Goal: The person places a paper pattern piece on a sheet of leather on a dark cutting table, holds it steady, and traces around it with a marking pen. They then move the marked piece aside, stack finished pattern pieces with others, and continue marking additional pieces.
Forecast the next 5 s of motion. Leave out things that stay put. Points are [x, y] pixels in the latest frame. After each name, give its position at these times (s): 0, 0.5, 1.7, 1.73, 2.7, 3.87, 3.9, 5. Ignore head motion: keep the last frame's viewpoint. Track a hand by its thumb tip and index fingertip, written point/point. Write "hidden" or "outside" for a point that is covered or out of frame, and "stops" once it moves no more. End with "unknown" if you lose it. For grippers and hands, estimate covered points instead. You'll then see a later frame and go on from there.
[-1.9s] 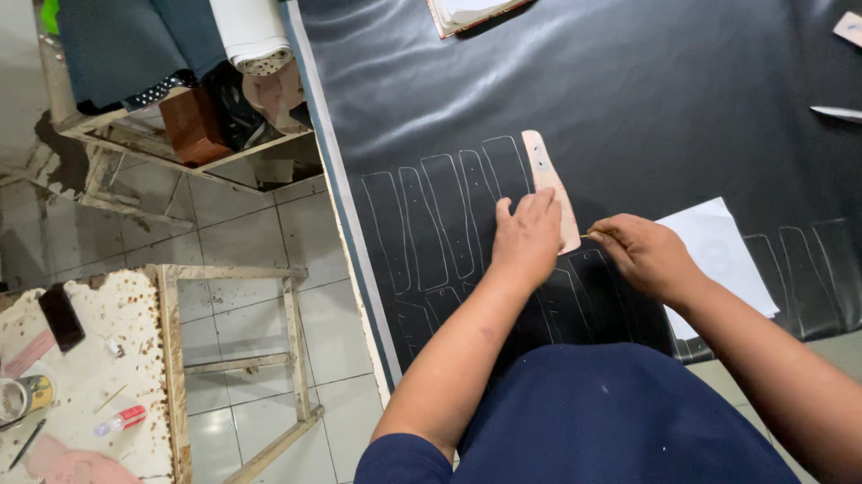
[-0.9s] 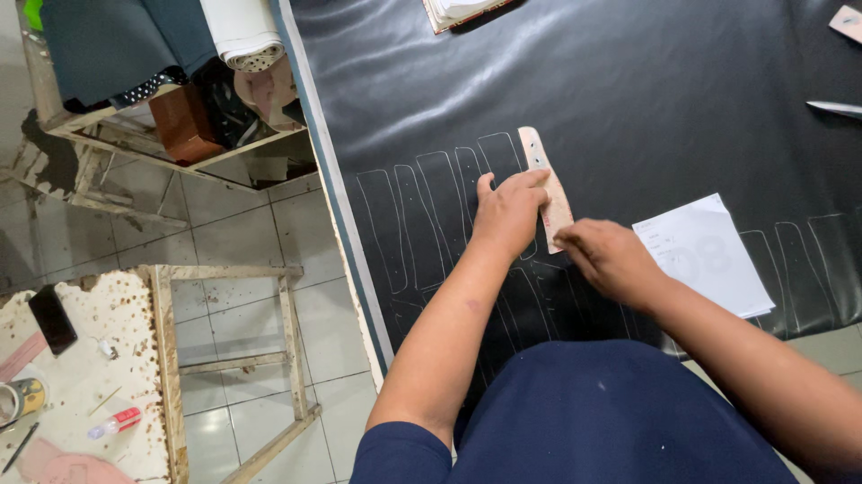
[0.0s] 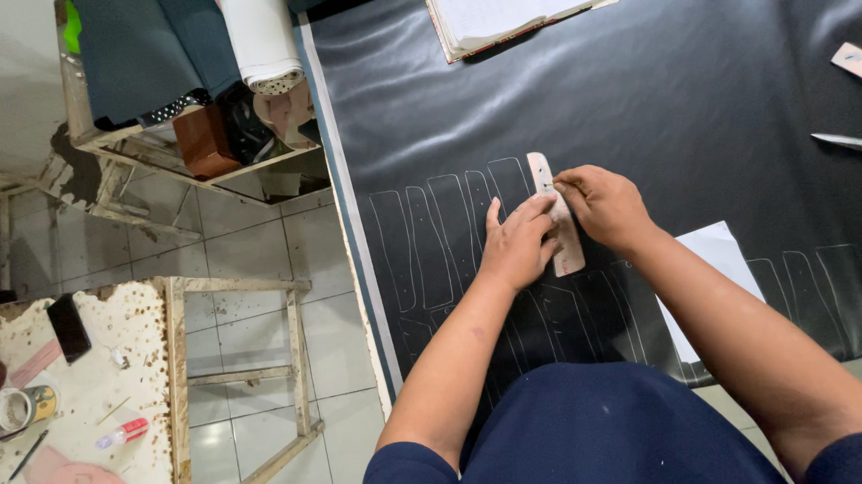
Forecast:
thin gold marking pen: [558, 184] [552, 167] [585, 221] [586, 221] [588, 224] stops
left hand: [558, 244]/[553, 233] [557, 244]/[549, 232] [441, 259]/[392, 240] [443, 260]/[394, 240] [471, 261]/[419, 230] [453, 273]/[415, 246] [446, 272]/[406, 247] [453, 269]/[406, 245]
right hand: [562, 183]/[559, 177] [562, 171]/[560, 166] [579, 235]/[586, 211] stops

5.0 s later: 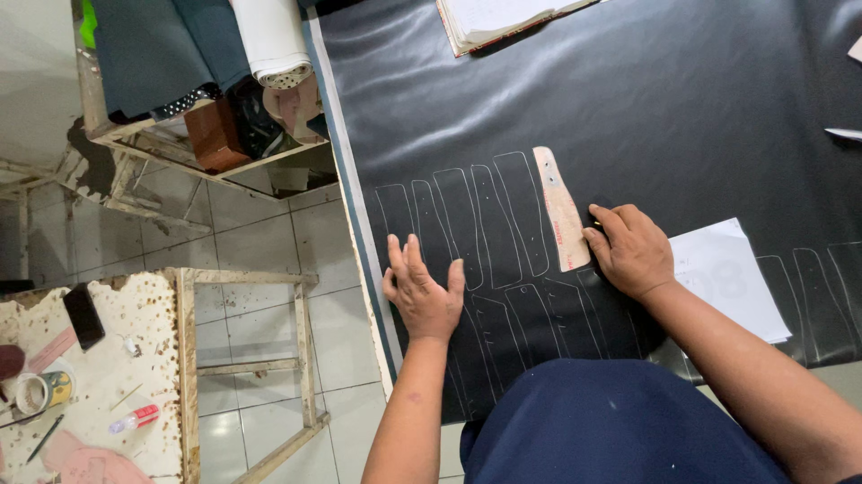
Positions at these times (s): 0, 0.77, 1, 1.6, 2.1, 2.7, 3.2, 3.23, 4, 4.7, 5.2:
tan tapered pattern piece: [560, 210] [560, 210] [560, 210] [554, 206] [602, 187] [591, 190] stops
thin gold marking pen: [595, 223] [595, 223] [595, 223] [612, 200] [628, 178] [622, 231] [628, 229] [628, 229] [625, 231] [624, 232] [618, 210]
left hand: [457, 263]/[411, 238] [475, 266]/[426, 232] [485, 263]/[494, 222] [540, 259]/[533, 224] [538, 258]/[531, 222] [597, 250]/[574, 198] [599, 253]/[577, 201] [598, 253]/[578, 201] [596, 251]/[576, 202] [595, 249]/[578, 201] [600, 248]/[594, 215]
right hand: [585, 231]/[594, 208] [585, 230]/[593, 208] [585, 231]/[593, 208] [550, 226]/[576, 191] [621, 177]/[615, 167] [616, 239]/[613, 223] [617, 239]/[608, 215] [616, 239]/[608, 215] [614, 240]/[605, 216] [615, 240]/[606, 214] [614, 211]/[610, 205]

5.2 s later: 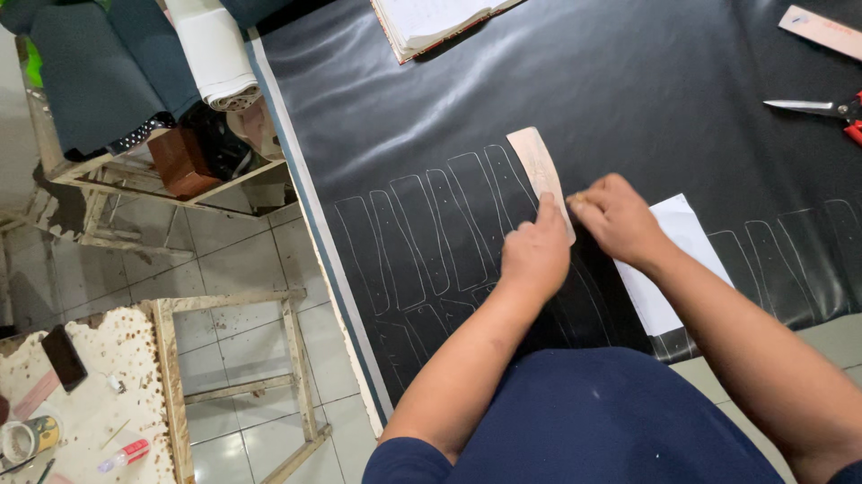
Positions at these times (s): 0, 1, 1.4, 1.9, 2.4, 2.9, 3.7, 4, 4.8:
thin gold marking pen: [574, 200] [532, 176] [526, 165] [512, 129] [540, 121] [579, 220] [575, 250] [557, 210] [573, 223]
left hand: [561, 239]/[553, 206] [565, 231]/[544, 193] [569, 225]/[562, 209] [565, 230]/[558, 215] [558, 227]/[558, 211] [562, 237]/[556, 208] [553, 229]/[552, 211] [527, 207]/[546, 198] [547, 218]/[547, 201]
right hand: [569, 202]/[566, 196] [526, 177]/[536, 176] [521, 163]/[527, 161] [509, 127]/[512, 124] [541, 119]/[545, 113] [584, 222]/[582, 218] [576, 255]/[577, 249] [558, 215]/[558, 210] [579, 222]/[579, 218]

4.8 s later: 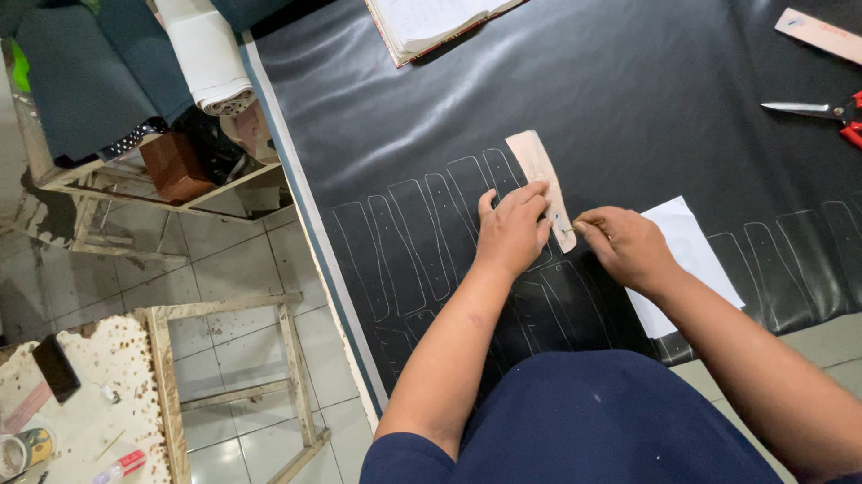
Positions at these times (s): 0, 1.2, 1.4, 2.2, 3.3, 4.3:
thin gold marking pen: [574, 227] [694, 216] [714, 214] hidden [669, 310] [792, 260]
white paper sheets: [679, 266] [727, 265] [712, 268] [675, 293] [524, 320] [630, 284]
left hand: [547, 222]/[547, 205] [545, 228]/[542, 198] [543, 230]/[540, 201] [624, 257]/[608, 221] [468, 305]/[444, 289] [533, 271]/[531, 262]
right hand: [579, 226]/[579, 221] [666, 242]/[685, 193] [679, 242]/[725, 184] [633, 321]/[642, 268] [658, 322]/[659, 285] [777, 267]/[789, 232]

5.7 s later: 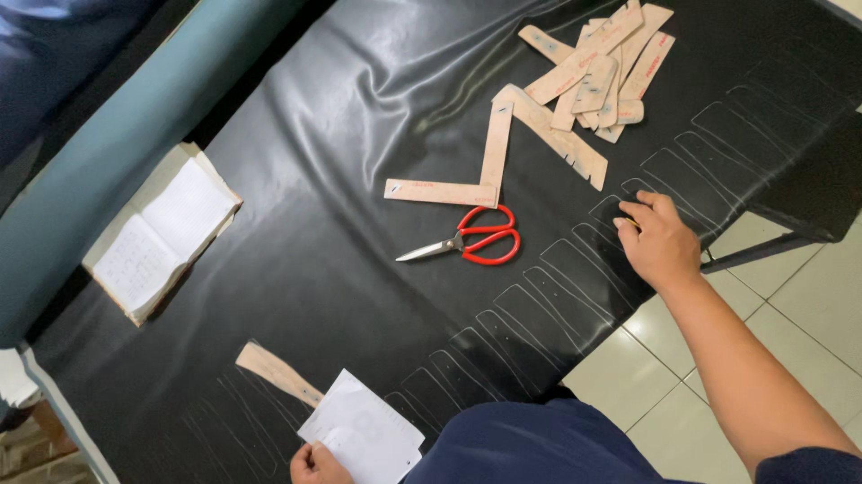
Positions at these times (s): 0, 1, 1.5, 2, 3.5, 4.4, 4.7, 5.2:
thin gold marking pen: [632, 222] [729, 128] hidden hidden [450, 328] [393, 394] [391, 381] [442, 418]
white paper sheets: [360, 430] [361, 433] [367, 438] [388, 414] [412, 392] [401, 405] [399, 406] [384, 413]
left hand: [311, 437]/[304, 439] [307, 439]/[301, 441] [317, 447]/[311, 448] [314, 437]/[310, 433] [261, 439]/[246, 420] [306, 419]/[286, 393] [308, 416]/[290, 392] [339, 429]/[316, 399]
right hand: [621, 223]/[624, 208] [718, 122]/[737, 102] unknown

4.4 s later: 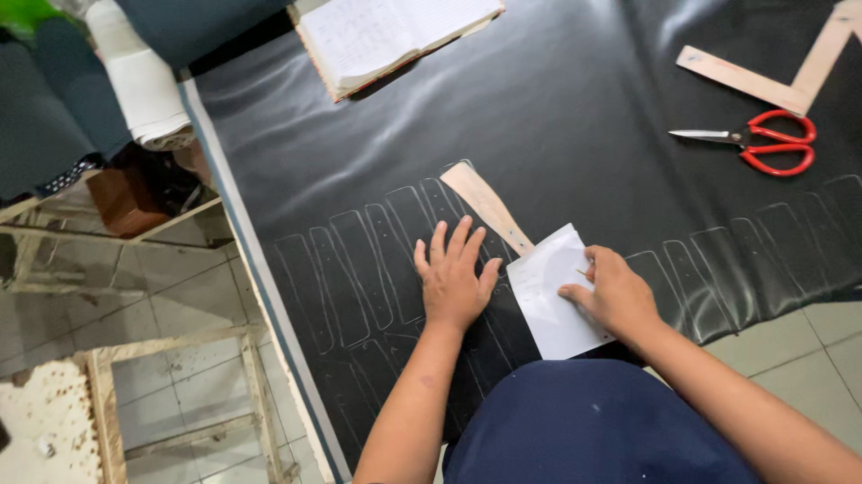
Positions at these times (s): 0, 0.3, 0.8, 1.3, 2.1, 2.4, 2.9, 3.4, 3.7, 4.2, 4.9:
tan tapered pattern piece: [488, 207] [488, 207] [488, 207] [488, 207] [478, 213] [530, 206] [514, 207] stops
thin gold marking pen: [585, 273] [590, 259] [635, 311] [634, 292] [575, 198] [551, 161] [550, 227] stops
white paper sheets: [562, 293] [563, 293] [560, 290] [459, 273] [432, 296] stops
left hand: [497, 262]/[480, 230] [497, 262]/[480, 232] [525, 285]/[505, 249] [415, 280]/[409, 275] [477, 306]/[452, 283] [475, 293]/[463, 272] [520, 262]/[504, 217] stops
right hand: [560, 289]/[591, 247] [566, 289]/[592, 242] [614, 324]/[634, 289] [616, 305]/[625, 278] [506, 236]/[511, 226] [552, 184]/[547, 161] [541, 241]/[538, 215] stops

